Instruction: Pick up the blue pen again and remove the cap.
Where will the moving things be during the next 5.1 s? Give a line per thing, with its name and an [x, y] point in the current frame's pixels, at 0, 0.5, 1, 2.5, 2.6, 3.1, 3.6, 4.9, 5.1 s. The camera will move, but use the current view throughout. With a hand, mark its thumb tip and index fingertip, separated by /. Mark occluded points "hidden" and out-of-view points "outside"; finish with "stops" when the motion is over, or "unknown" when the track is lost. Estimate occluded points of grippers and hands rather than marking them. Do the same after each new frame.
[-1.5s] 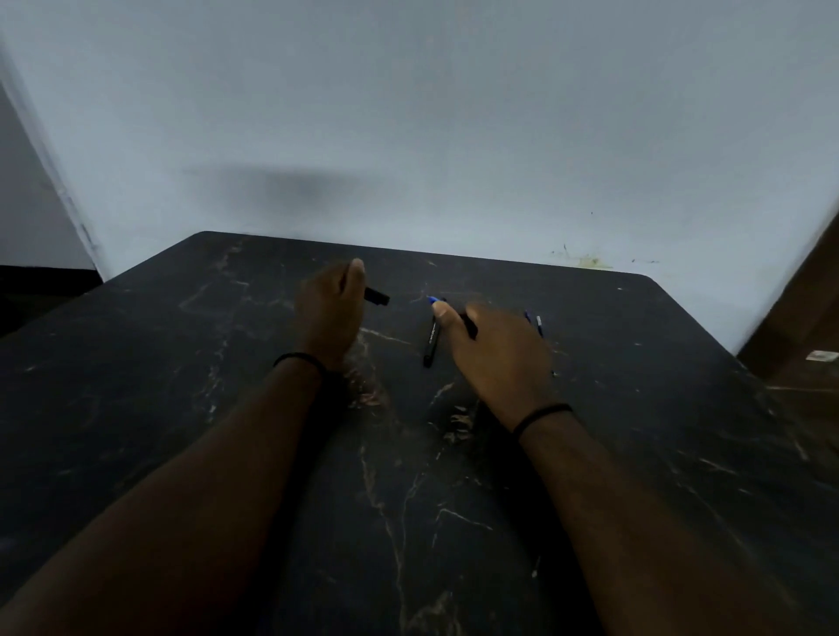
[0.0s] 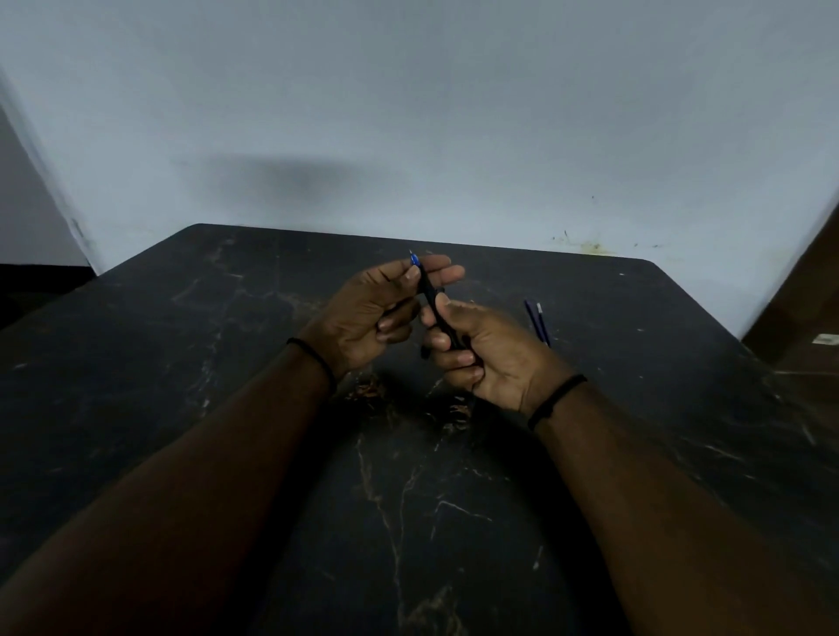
dark pen barrel: [448, 328] [440, 312] [450, 291] [435, 303] [439, 309] [447, 313] [447, 319] [452, 315] [456, 314]
left hand: [417, 274]/[444, 269] [415, 264]/[429, 268] [420, 258]/[432, 265] [412, 252]/[433, 262] [412, 250]/[437, 258] [409, 256]/[431, 265] [411, 270]/[426, 270] [407, 268]/[419, 273] [405, 260]/[408, 278]
right hand: [437, 296]/[428, 320] [437, 292]/[425, 313] [444, 284]/[438, 267] [427, 291]/[421, 314] [438, 284]/[420, 309] [451, 285]/[426, 306] [447, 289]/[423, 307] [444, 304]/[437, 306] [441, 297]/[439, 312]

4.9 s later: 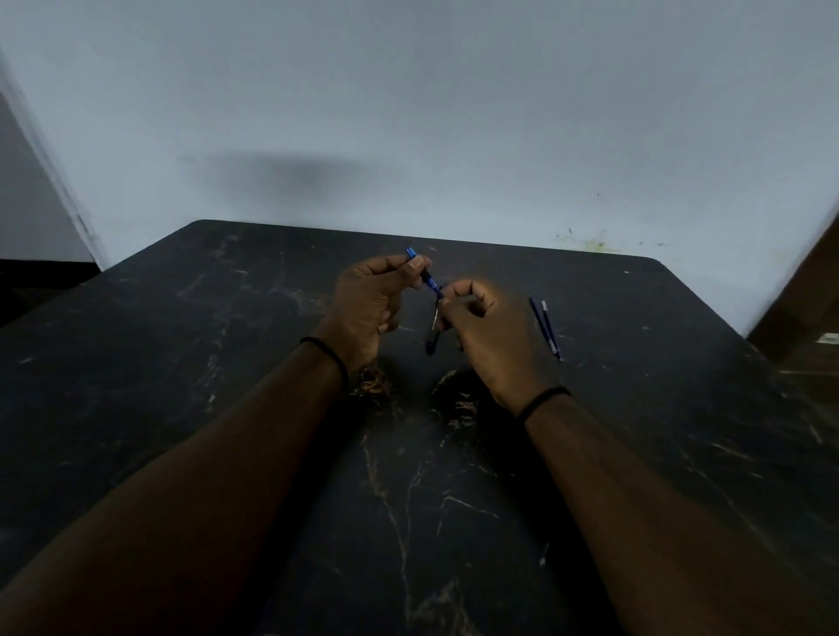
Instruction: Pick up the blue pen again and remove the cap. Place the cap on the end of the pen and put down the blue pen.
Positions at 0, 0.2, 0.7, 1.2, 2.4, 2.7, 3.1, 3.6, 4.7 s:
dark pen barrel: [458, 312] [462, 310] [469, 312] [480, 302] [448, 294] [444, 290] stops
blue ink refill: [438, 292] [433, 289] [433, 294] [450, 274] [552, 254] [519, 247] [580, 290] [554, 323] [536, 320]
blue ink refill: [551, 329] [551, 329] [551, 329] [551, 329] [551, 329] [551, 329] [551, 329] [551, 329] [532, 322]
left hand: [413, 264]/[424, 270] [411, 256]/[414, 274] [374, 305]/[361, 321] [404, 270]/[378, 304] [449, 306]/[426, 321] [445, 304]/[421, 317] stops
right hand: [449, 301]/[442, 303] [446, 294]/[444, 309] [445, 300]/[450, 318] [458, 283]/[455, 295] [557, 246]/[566, 245] [501, 276]/[507, 258] [589, 305]/[582, 310] [564, 318]/[571, 340] [533, 327]/[538, 343]

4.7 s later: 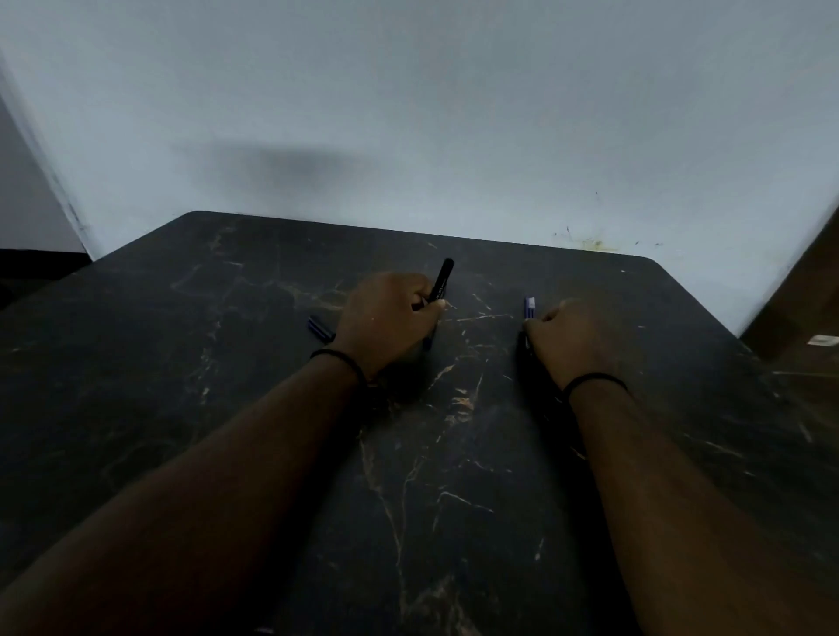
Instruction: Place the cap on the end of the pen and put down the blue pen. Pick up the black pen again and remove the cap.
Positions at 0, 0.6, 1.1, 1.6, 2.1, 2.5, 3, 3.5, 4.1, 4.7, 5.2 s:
dark pen barrel: [440, 282] [440, 281] [439, 280] [438, 281] [437, 280] [434, 280] [422, 275] [429, 280] [430, 282] [439, 279] [483, 265]
blue ink refill: [526, 323] [522, 317] [522, 313] [500, 319] [476, 315] [482, 302] [471, 244] [495, 199] [482, 204] [457, 245] [487, 226]
left hand: [441, 300]/[418, 313] [439, 301]/[417, 315] [438, 300]/[414, 313] [436, 300]/[412, 313] [436, 300]/[412, 313] [432, 297]/[408, 312] [427, 291]/[416, 300] [431, 295]/[422, 301] [432, 295]/[424, 297] [442, 297]/[430, 306] [384, 255]/[361, 300]
right hand: [531, 324]/[535, 341] [518, 322]/[539, 328] [510, 307]/[526, 315] [504, 305]/[509, 315] [481, 321]/[489, 320] [460, 320]/[473, 334] [467, 271]/[462, 242] [474, 280]/[478, 202] [465, 280]/[470, 206] [454, 271]/[468, 250] [474, 262]/[480, 264]

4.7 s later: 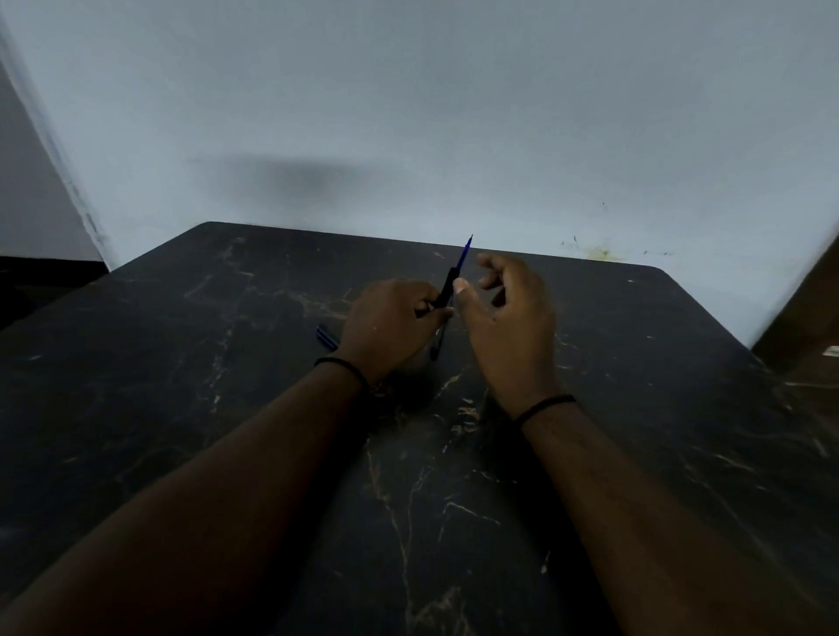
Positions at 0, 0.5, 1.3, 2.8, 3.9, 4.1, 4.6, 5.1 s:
dark pen barrel: [446, 290] [489, 276] [473, 293] [477, 305] [478, 306] [475, 304] [476, 307] [466, 309]
pen grip with blue tip: hidden hidden hidden [400, 275] [402, 275] [413, 279] [426, 286] [423, 285]
blue ink refill: [463, 258] [489, 241] [458, 259] [436, 288] [437, 290] [440, 292] hidden hidden
left hand: [449, 308]/[437, 316] [391, 266]/[369, 310] [381, 288]/[362, 317] [391, 263]/[401, 275] [392, 266]/[401, 277] [403, 269]/[410, 281] [427, 280]/[427, 290] [421, 281]/[424, 287]
right hand: [461, 281]/[475, 261] [480, 273]/[486, 275] [463, 287]/[470, 293] [465, 302]/[463, 295] [462, 303]/[463, 297] [461, 305]/[462, 293] [465, 307]/[464, 306] [464, 295]/[466, 318]

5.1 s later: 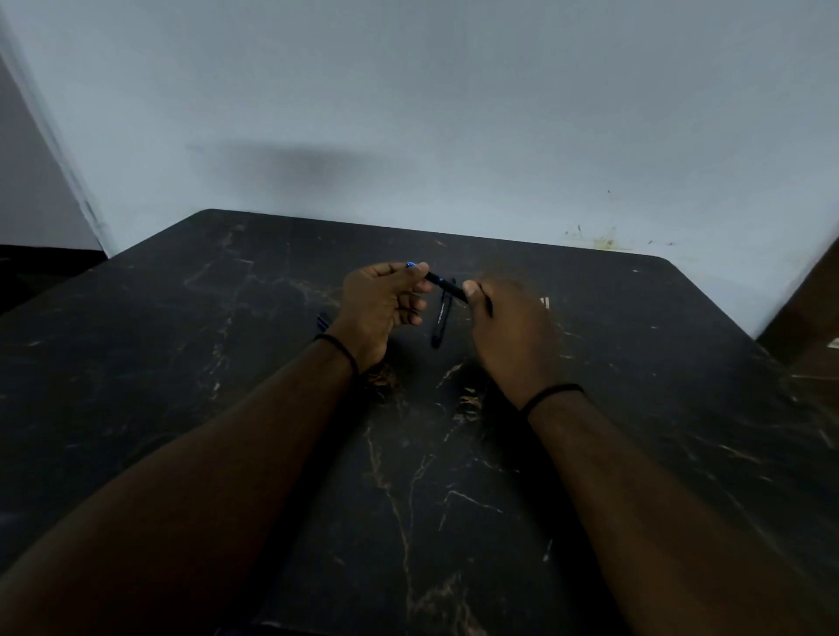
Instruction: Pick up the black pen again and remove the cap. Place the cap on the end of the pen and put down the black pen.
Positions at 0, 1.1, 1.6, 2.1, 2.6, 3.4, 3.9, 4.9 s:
dark blue pen cap: [324, 321] [324, 321] [324, 321] [324, 321] hidden hidden [385, 282] [410, 296]
dark pen barrel: [468, 298] [468, 300] [464, 304] [465, 304] [454, 307] [463, 297] [461, 308] [440, 315]
pen grip with blue tip: [425, 273] [424, 275] [425, 275] [429, 276] [422, 267] [426, 262] [421, 292] hidden
left hand: [423, 269]/[425, 275] [419, 269]/[423, 274] [421, 271]/[427, 277] [431, 270]/[432, 277] [425, 259]/[436, 269] [369, 300]/[359, 311] [368, 269]/[381, 270] [393, 256]/[401, 295]
right hand: [467, 284]/[468, 307] [462, 294]/[463, 307] [450, 302]/[461, 298] [456, 309]/[462, 304] [449, 295]/[440, 314] [454, 289]/[453, 309] [448, 305]/[445, 311] [429, 312]/[436, 312]

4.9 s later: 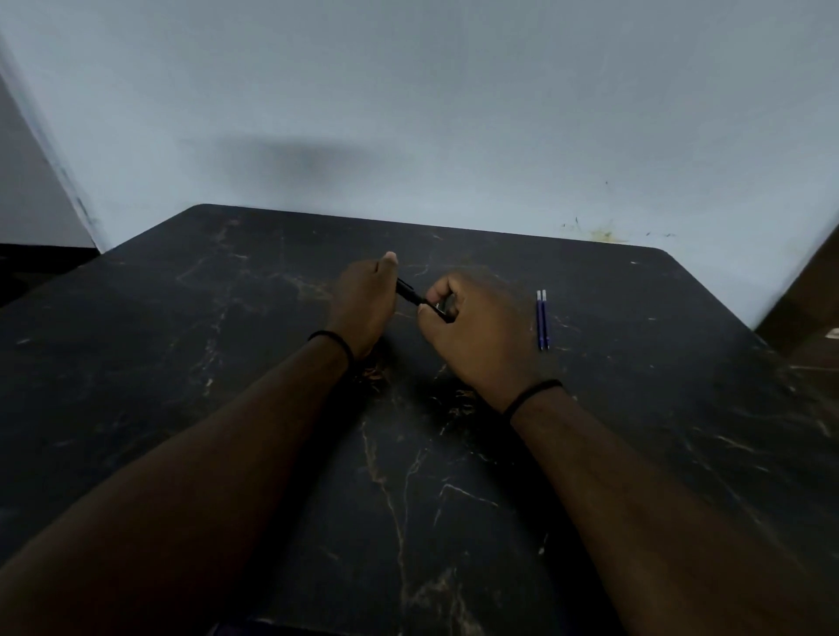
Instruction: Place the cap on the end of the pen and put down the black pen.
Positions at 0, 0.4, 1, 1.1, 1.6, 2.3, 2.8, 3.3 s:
dark blue pen cap: [404, 288] [405, 286] [452, 278] [469, 279] [455, 269] [437, 268] [459, 283] [455, 282]
dark pen barrel: [435, 308] [434, 308] [461, 306] [475, 303] [465, 310] [447, 301] hidden hidden
left hand: [387, 249]/[396, 288] [389, 249]/[397, 286] [397, 248]/[400, 276] [404, 256]/[403, 283] [417, 269]/[416, 291] [421, 269]/[421, 283] [424, 274]/[421, 300] [426, 281]/[425, 301]
right hand: [424, 305]/[431, 305] [422, 305]/[430, 311] [454, 294]/[470, 326] [468, 294]/[484, 325] [465, 287]/[466, 320] [442, 302]/[455, 322] [455, 291]/[469, 305] [455, 292]/[467, 306]

